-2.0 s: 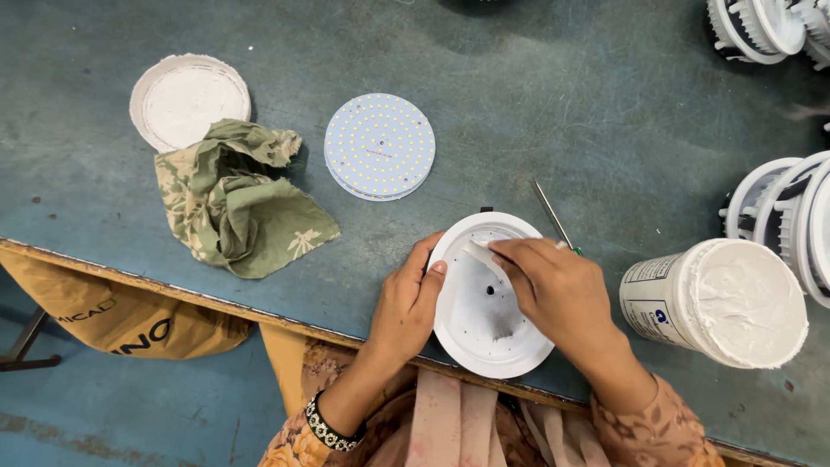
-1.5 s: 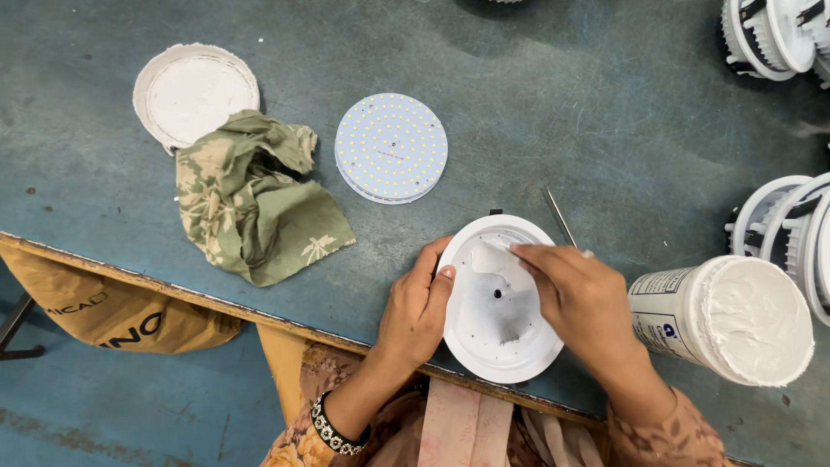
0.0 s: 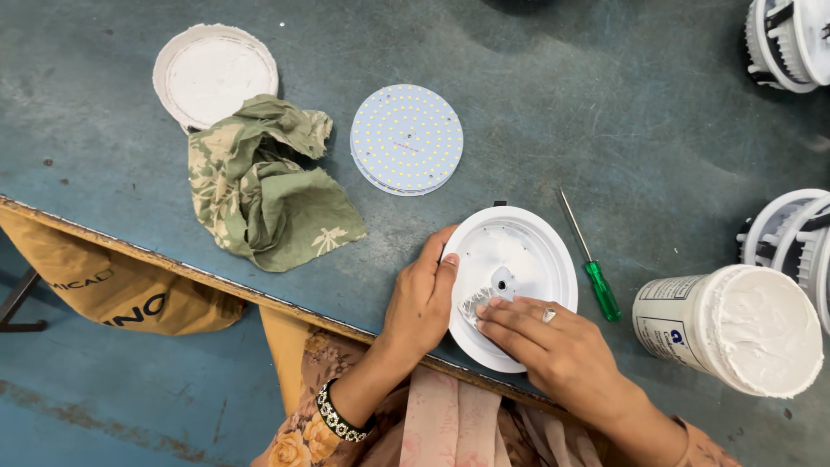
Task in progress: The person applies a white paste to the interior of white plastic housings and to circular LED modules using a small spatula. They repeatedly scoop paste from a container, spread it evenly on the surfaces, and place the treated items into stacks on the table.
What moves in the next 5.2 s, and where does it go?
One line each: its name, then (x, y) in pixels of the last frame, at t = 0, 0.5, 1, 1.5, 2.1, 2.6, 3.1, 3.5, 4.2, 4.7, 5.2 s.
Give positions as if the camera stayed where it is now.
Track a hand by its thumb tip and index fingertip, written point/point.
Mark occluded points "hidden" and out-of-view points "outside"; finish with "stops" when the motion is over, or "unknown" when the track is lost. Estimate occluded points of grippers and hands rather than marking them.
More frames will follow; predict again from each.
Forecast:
small flat spatula: (477, 305) (518, 316) (512, 250) (497, 262) (482, 272) (520, 309) (532, 265) (500, 251) (533, 297) (494, 258) (518, 279)
left hand: (448, 254)/(459, 229) (450, 254)/(460, 230) (453, 252)/(465, 229) (451, 250)/(460, 228) (446, 249)/(456, 227) (444, 253)/(451, 230) (451, 268)/(439, 246) (461, 245)/(447, 232) (459, 246)/(448, 242) stops
right hand: (514, 339)/(484, 317) (556, 334)/(530, 318) (539, 269)/(521, 250) (529, 280)/(512, 260) (512, 283)/(497, 266) (563, 328)/(541, 303) (565, 287)/(554, 262) (518, 281)/(498, 260) (570, 337)/(535, 308) (530, 281)/(504, 261) (548, 310)/(523, 290)

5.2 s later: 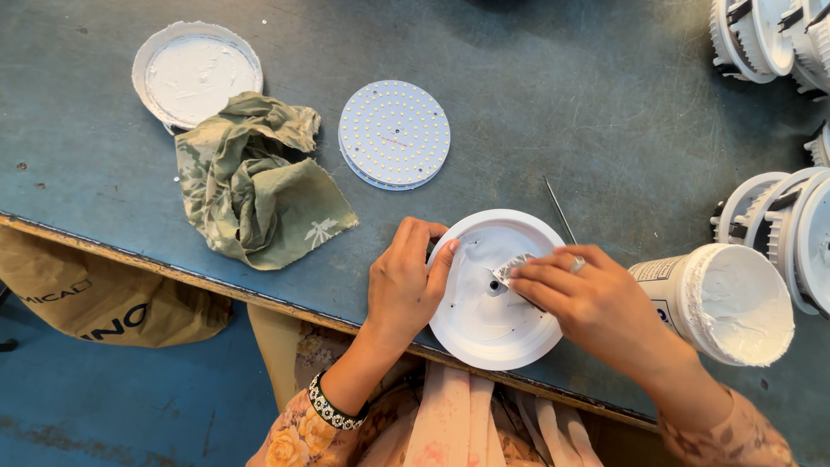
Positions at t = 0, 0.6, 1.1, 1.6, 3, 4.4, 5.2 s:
small flat spatula: (511, 270) (543, 272) (512, 245) (513, 302) (525, 284) (536, 289) (772, 298)
round white plastic housing: (498, 289) (490, 278) (494, 291) (494, 284) (481, 266) (516, 227) (516, 227)
green floral cloth: (258, 183) (258, 183) (258, 183) (258, 183) (258, 183) (296, 201) (302, 193)
circular LED module: (394, 132) (394, 132) (394, 132) (394, 132) (394, 132) (394, 132) (404, 114)
left hand: (453, 242)/(443, 238) (440, 273)/(423, 252) (453, 264)/(430, 273) (446, 256)/(427, 268) (429, 237)/(413, 249) (325, 212)/(301, 159) (418, 166)/(416, 51)
right hand: (541, 298)/(516, 280) (577, 304)/(562, 280) (536, 269)/(525, 248) (543, 325)/(524, 299) (550, 316)/(537, 286) (570, 297)/(558, 283) (807, 316)/(797, 292)

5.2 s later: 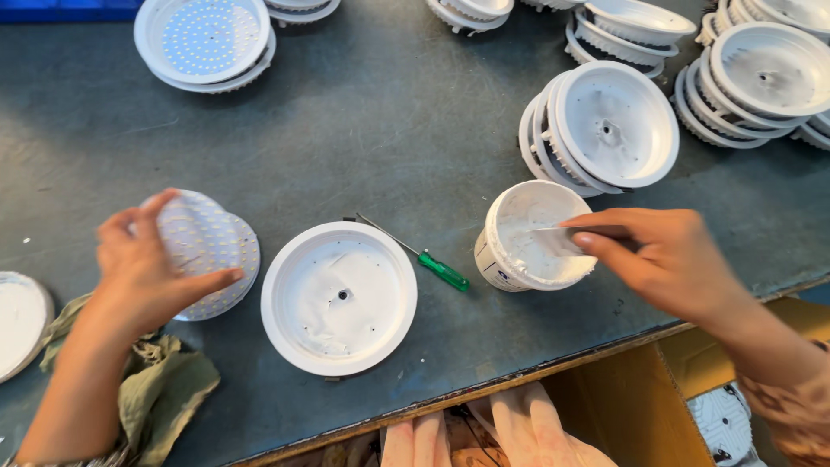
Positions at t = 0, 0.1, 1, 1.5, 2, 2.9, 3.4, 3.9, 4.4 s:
small flat spatula: (555, 237) (535, 236) (447, 335) (338, 377) (349, 386) (347, 393) (332, 408) (368, 410) (316, 397)
circular LED module: (192, 246) (167, 241) (361, 353) (316, 377) (304, 374) (316, 377) (315, 383) (270, 406) (261, 390)
left hand: (234, 282)/(162, 193) (215, 267)/(126, 185) (259, 373)/(335, 270) (272, 463)/(268, 292) (298, 459)/(244, 308) (206, 387)/(294, 286) (212, 381)/(290, 298) (126, 424)/(208, 325) (134, 417)/(240, 300)
right hand: (583, 240)/(571, 220) (566, 242)/(554, 228) (490, 339)/(474, 325) (386, 388)/(359, 373) (396, 395)/(369, 387) (395, 416)/(364, 401) (379, 424)/(341, 417) (406, 428)/(384, 428) (364, 418)/(337, 404)

